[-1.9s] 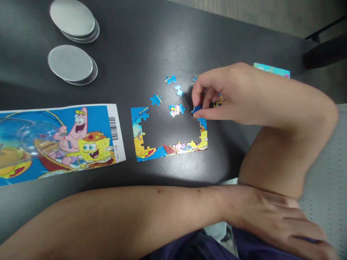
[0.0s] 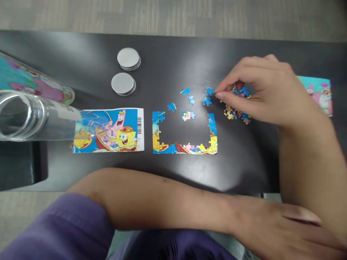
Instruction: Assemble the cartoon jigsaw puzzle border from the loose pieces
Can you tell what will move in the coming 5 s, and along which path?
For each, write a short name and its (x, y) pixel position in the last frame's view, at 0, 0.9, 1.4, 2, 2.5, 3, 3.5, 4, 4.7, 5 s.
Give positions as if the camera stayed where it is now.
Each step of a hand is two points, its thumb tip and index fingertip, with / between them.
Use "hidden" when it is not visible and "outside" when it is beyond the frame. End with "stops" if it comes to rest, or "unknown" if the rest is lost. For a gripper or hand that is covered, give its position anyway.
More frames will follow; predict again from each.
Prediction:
blue jigsaw piece with pink edge: (192, 115) (192, 115) (192, 115) (192, 115) (191, 114) (192, 115) (199, 115) (208, 119) stops
left hand: outside outside outside (217, 111)/(210, 103) (194, 121)/(186, 111) (198, 121)/(187, 113) (204, 121)/(193, 114) (213, 124)/(201, 118) (216, 118)/(206, 116) (214, 117)/(204, 116)
right hand: (217, 93)/(218, 97) (214, 111)/(214, 115) (209, 118)/(211, 116) (209, 119)/(214, 116) (209, 114)/(214, 117) (212, 112)/(218, 113) (216, 108)/(217, 110) (213, 116)/(218, 113) stops

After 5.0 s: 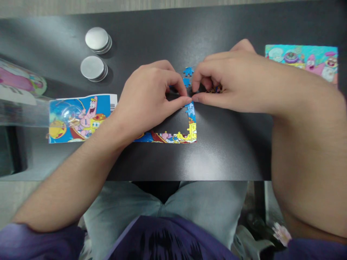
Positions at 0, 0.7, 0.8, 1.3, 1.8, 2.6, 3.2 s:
pink, white and blue jigsaw piece: (161, 97) (161, 97) (161, 97) (165, 99) (174, 100) stops
left hand: (192, 99)/(185, 100) (174, 96)/(165, 90) (166, 98)/(158, 90) (172, 104)/(165, 98) (189, 94)/(180, 90) (185, 89)/(172, 87) (185, 106)/(177, 102)

